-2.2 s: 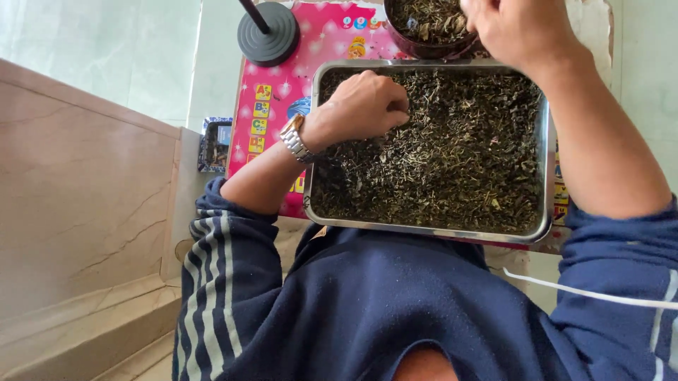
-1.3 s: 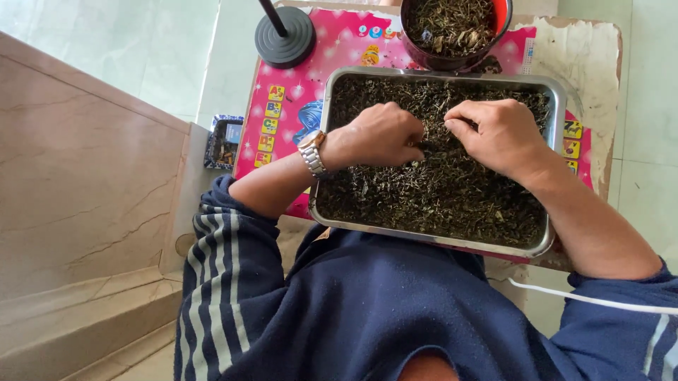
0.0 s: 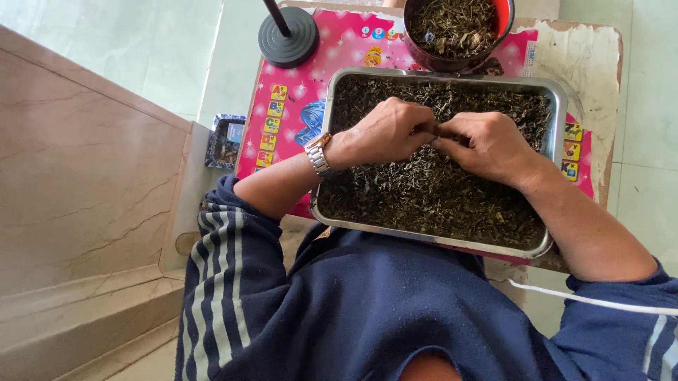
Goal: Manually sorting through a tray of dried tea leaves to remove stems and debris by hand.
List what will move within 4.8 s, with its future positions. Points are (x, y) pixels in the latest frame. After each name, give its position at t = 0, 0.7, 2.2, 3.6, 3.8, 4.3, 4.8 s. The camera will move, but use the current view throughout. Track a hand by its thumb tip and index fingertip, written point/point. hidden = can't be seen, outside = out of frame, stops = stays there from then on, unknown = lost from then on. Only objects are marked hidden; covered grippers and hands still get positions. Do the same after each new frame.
left hand: (428, 136)/(426, 137) (431, 138)/(426, 140) (421, 121)/(424, 122) (408, 109)/(413, 109) (395, 112)/(405, 119) (395, 120)/(392, 125) (405, 118)/(401, 122)
right hand: (429, 138)/(436, 135) (431, 136)/(440, 142) (452, 111)/(449, 107) (455, 110)/(455, 111) stops

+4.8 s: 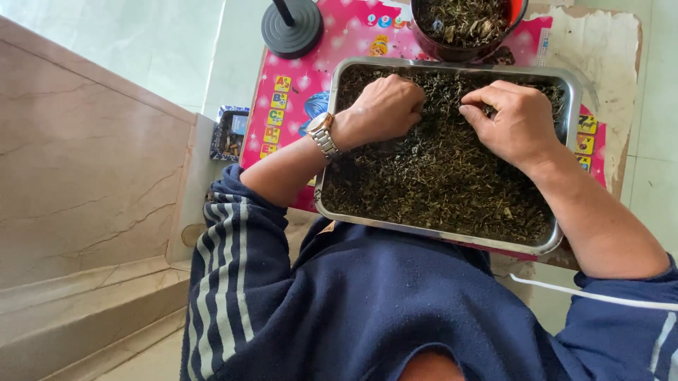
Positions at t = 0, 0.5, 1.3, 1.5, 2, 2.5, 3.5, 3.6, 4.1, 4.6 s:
pinch of dried tea stems: hidden hidden (416, 122) (416, 128) (414, 130) (417, 132) (425, 99) hidden hidden hidden
left hand: (411, 111)/(406, 115) (418, 109)/(420, 113) (418, 132)/(414, 128) (413, 138)/(411, 134) (413, 139)/(411, 136) (416, 140)/(414, 138) (411, 87)/(411, 102) (406, 70)/(411, 83) (400, 75)/(404, 85) (393, 84)/(395, 92)
right hand: (460, 106)/(463, 101) (458, 108)/(462, 102) (447, 127)/(449, 118) (448, 129)/(449, 119) (447, 127)/(449, 119) (443, 132)/(448, 122) (471, 96)/(470, 91) (469, 97)/(470, 90) (466, 100)/(468, 90) (463, 105)/(467, 90)

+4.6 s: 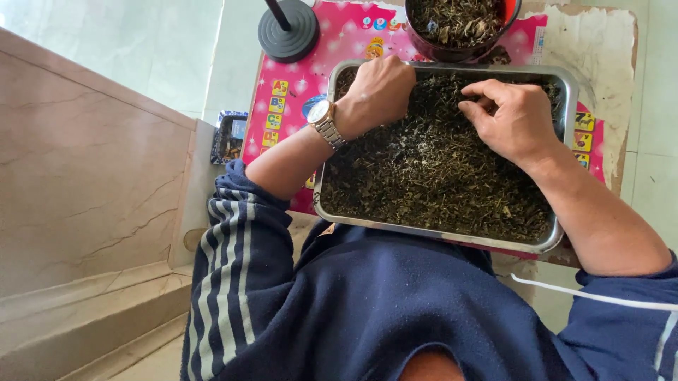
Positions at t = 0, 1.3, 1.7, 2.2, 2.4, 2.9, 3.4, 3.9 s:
pinch of dried tea stems: hidden (422, 67) (451, 2) hidden hidden hidden hidden hidden
left hand: (390, 86)/(392, 94) (415, 68)/(411, 79) (445, 5)/(439, 18) (415, 123)/(406, 119) (414, 129)/(409, 125) (414, 124)/(414, 127) (411, 141)/(407, 135) (416, 135)/(413, 132)
right hand: (460, 105)/(463, 91) (460, 106)/(462, 96) (460, 106)/(462, 95) (455, 112)/(458, 106) (447, 120)/(449, 111) (442, 133)/(442, 119) (443, 137)/(443, 130) (440, 127)/(442, 121)

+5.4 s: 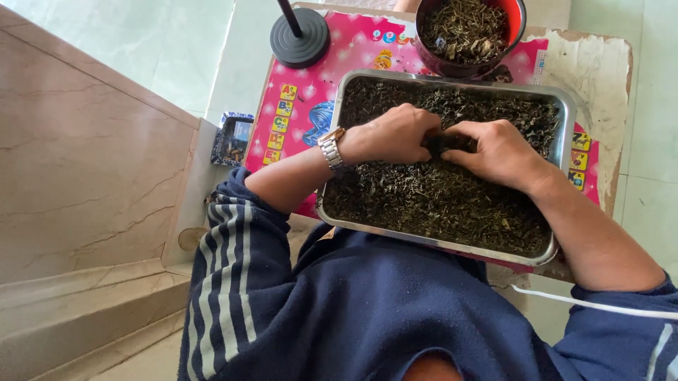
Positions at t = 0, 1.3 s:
left hand: (426, 154)/(430, 141) (397, 136)/(390, 137)
right hand: (446, 154)/(445, 136) (478, 145)/(482, 150)

